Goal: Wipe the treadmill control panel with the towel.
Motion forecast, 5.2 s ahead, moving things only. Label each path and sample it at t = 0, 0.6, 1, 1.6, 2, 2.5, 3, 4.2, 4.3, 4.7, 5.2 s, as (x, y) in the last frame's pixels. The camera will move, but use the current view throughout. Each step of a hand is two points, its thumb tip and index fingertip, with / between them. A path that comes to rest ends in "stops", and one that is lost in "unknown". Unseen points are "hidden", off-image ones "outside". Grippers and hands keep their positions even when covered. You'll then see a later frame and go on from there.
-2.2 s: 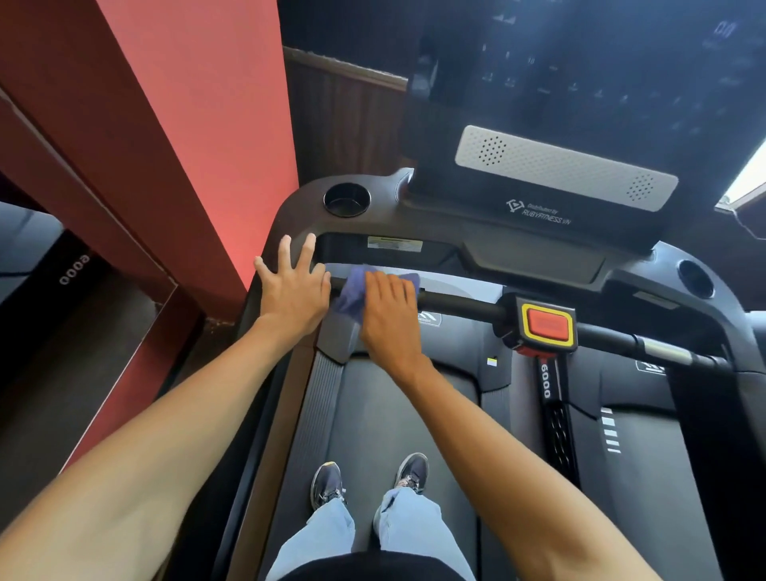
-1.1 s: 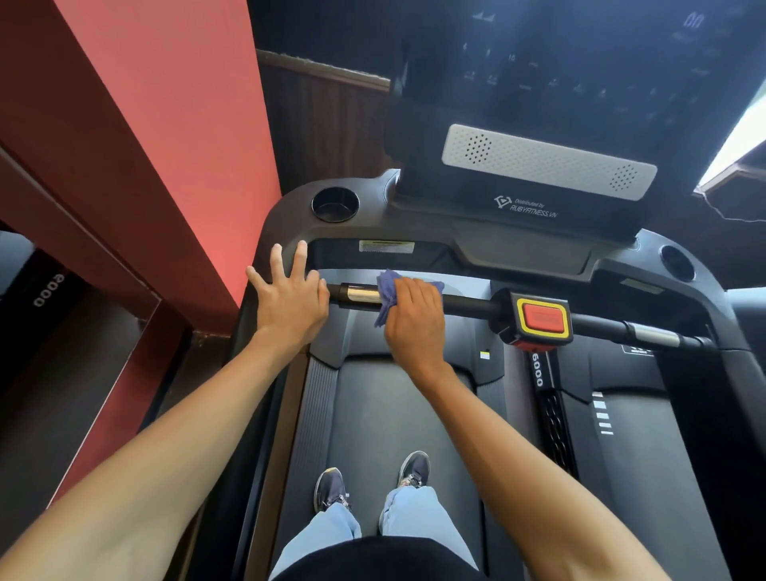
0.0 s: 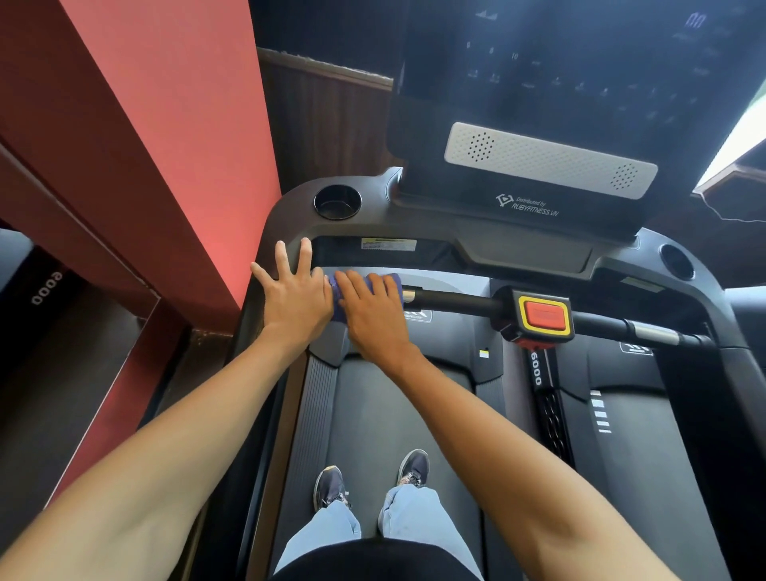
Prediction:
small purple-blue towel: (364, 291) (360, 290) (407, 295) (402, 298) (378, 291) (416, 302) (408, 296) (381, 291) (423, 295) (402, 299) (368, 286)
left hand: (318, 282)/(306, 287) (314, 282)/(305, 288) (320, 279)/(307, 286) (317, 281)/(304, 288) (317, 280)/(303, 289) (317, 278)/(304, 286) (317, 279)/(303, 287) (322, 287)/(316, 281) (326, 288)/(321, 276) (335, 296)/(327, 283) (330, 295)/(326, 283)
right hand: (352, 303)/(350, 278) (347, 300)/(345, 287) (399, 304)/(406, 285) (392, 308)/(404, 284) (357, 304)/(356, 291) (407, 304)/(402, 296) (403, 309)/(394, 293) (385, 310)/(374, 301) (425, 327)/(408, 304) (404, 336)/(393, 296) (366, 314)/(369, 282)

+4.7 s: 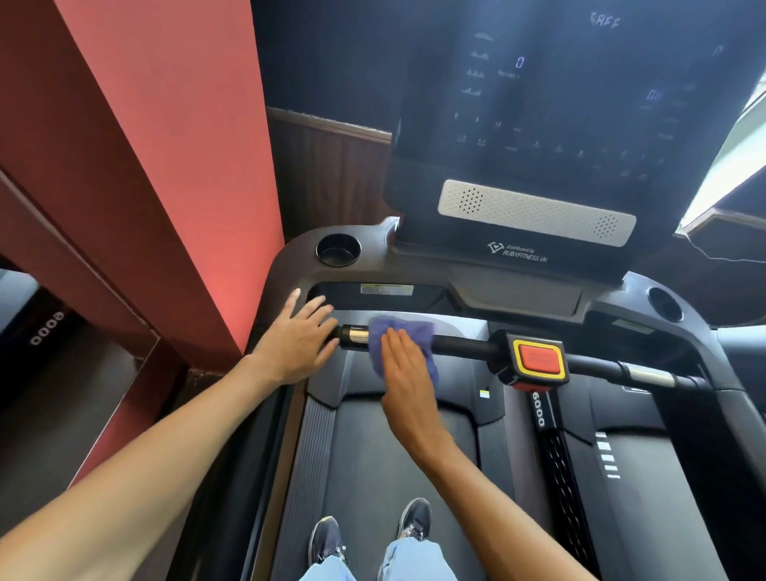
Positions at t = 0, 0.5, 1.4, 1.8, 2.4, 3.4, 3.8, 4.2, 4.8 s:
small purple-blue towel: (401, 343) (368, 330) (381, 278) (333, 251) (342, 259) (325, 251) (332, 247) (326, 253) (323, 247)
left hand: (336, 340)/(327, 327) (331, 339)/(327, 327) (313, 274)/(304, 258) (312, 264)/(308, 244) (310, 263)/(306, 244) (312, 268)/(306, 247) stops
right hand: (403, 380)/(392, 340) (365, 357)/(369, 326) (390, 264)/(388, 263) (344, 248)/(341, 245) (345, 244)/(348, 244) (328, 245)/(332, 254) (341, 235)/(345, 236) (329, 251)/(331, 251) (325, 254)/(331, 252)

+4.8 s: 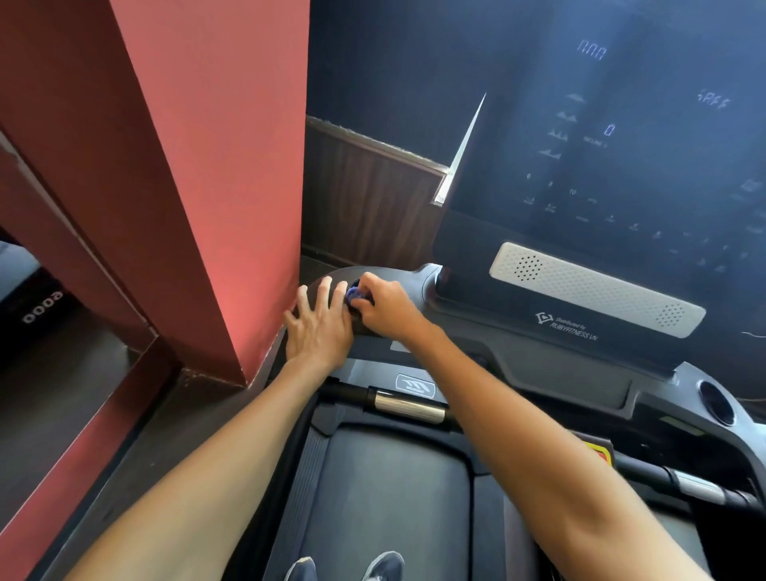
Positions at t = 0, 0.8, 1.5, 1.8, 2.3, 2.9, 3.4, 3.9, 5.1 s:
small purple-blue towel: (357, 295) (354, 288) (357, 294) (361, 297) (359, 297) (358, 299) (357, 297) (360, 298) (348, 265)
left hand: (343, 313)/(338, 285) (341, 319)/(337, 288) (344, 311)/(339, 287) (344, 311)/(339, 286) (344, 312)/(340, 286) (345, 313)/(340, 287) (343, 315)/(339, 289) (343, 313)/(338, 289) (329, 306)/(311, 285)
right hand: (358, 302)/(365, 301) (355, 289)/(359, 286) (359, 289)/(363, 289) (362, 309)/(363, 301) (356, 305)/(362, 299) (359, 302)/(364, 293) (357, 306)/(365, 293) (365, 306)/(368, 294) (368, 290)/(361, 282)

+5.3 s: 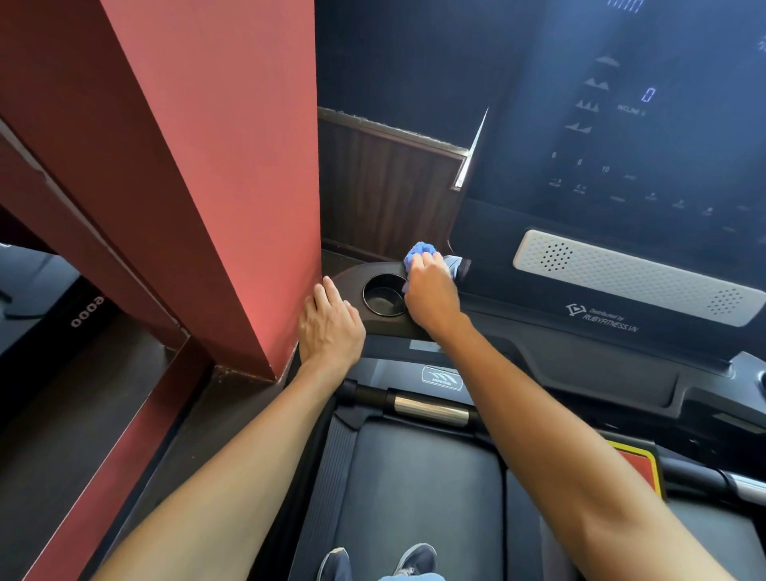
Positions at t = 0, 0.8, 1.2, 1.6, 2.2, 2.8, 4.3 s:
small purple-blue towel: (423, 258) (418, 303) (512, 346) (680, 401) outside (727, 470) (745, 476)
left hand: (344, 305)/(324, 283) (366, 306)/(350, 279) (451, 339)/(443, 313) (643, 413)/(628, 390) (717, 464)/(682, 464) (729, 475)/(689, 474) (714, 460)/(681, 445)
right hand: (410, 283)/(407, 269) (420, 340)/(412, 310) (549, 354)/(532, 364) (701, 425)/(690, 415) outside (758, 516)/(738, 476) (759, 521)/(758, 474)

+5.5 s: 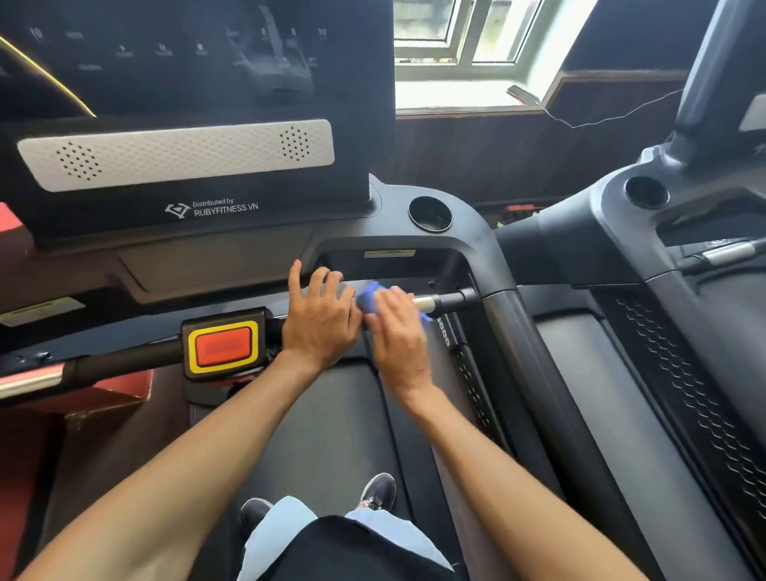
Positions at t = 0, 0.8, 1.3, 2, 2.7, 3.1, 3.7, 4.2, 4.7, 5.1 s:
small purple-blue towel: (378, 300) (368, 301) (408, 296) (374, 300) (365, 301) (421, 290) (421, 293) (421, 294) (422, 297) (416, 292)
left hand: (349, 297)/(336, 300) (349, 295)/(337, 299) (348, 296)/(336, 299) (347, 295)/(336, 301) (346, 295)/(334, 302) (346, 297)/(337, 302) (351, 306)/(344, 304) (351, 317)/(346, 303) stops
right hand: (383, 305)/(382, 294) (371, 313)/(362, 295) (402, 310)/(390, 292) (382, 309)/(370, 295) (370, 310)/(361, 295) (437, 298)/(427, 287) (433, 309)/(420, 286) (439, 317)/(423, 288) (426, 326)/(407, 297) (415, 309)/(405, 294)

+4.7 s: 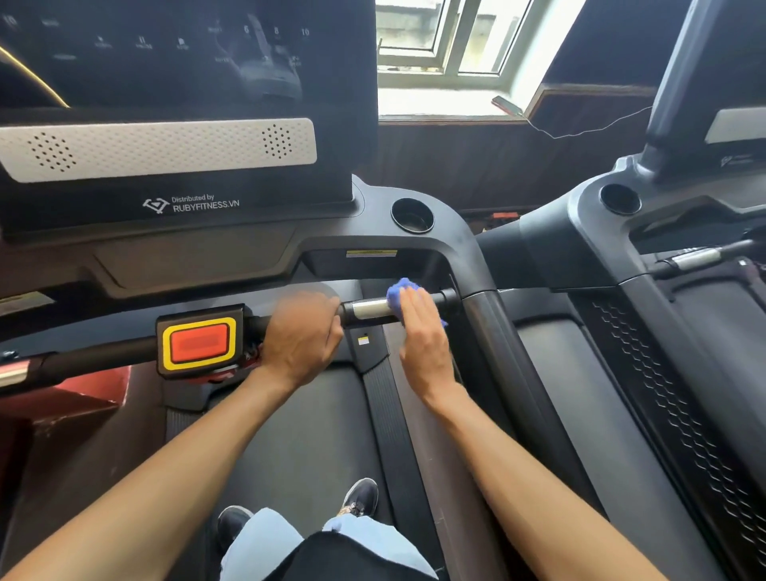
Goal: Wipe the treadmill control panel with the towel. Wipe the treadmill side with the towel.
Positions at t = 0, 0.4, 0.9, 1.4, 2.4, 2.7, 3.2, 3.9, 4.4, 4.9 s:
small purple-blue towel: (403, 297) (397, 292) (350, 302) (388, 292) (400, 212) (402, 221) hidden hidden hidden (396, 219)
left hand: (334, 312)/(327, 304) (333, 312)/(327, 309) (335, 310)/(325, 313) (335, 305)/(336, 297) (392, 235)/(378, 207) (392, 232)/(378, 205) (392, 233)/(379, 204) (394, 231)/(380, 203) (398, 232)/(384, 202) (403, 249)/(383, 201)
right hand: (407, 326)/(389, 297) (395, 309)/(386, 295) (363, 318)/(353, 296) (405, 312)/(399, 284) (409, 222)/(407, 225) (407, 217)/(411, 225) (408, 216)/(408, 217) (402, 218)/(407, 225) stops

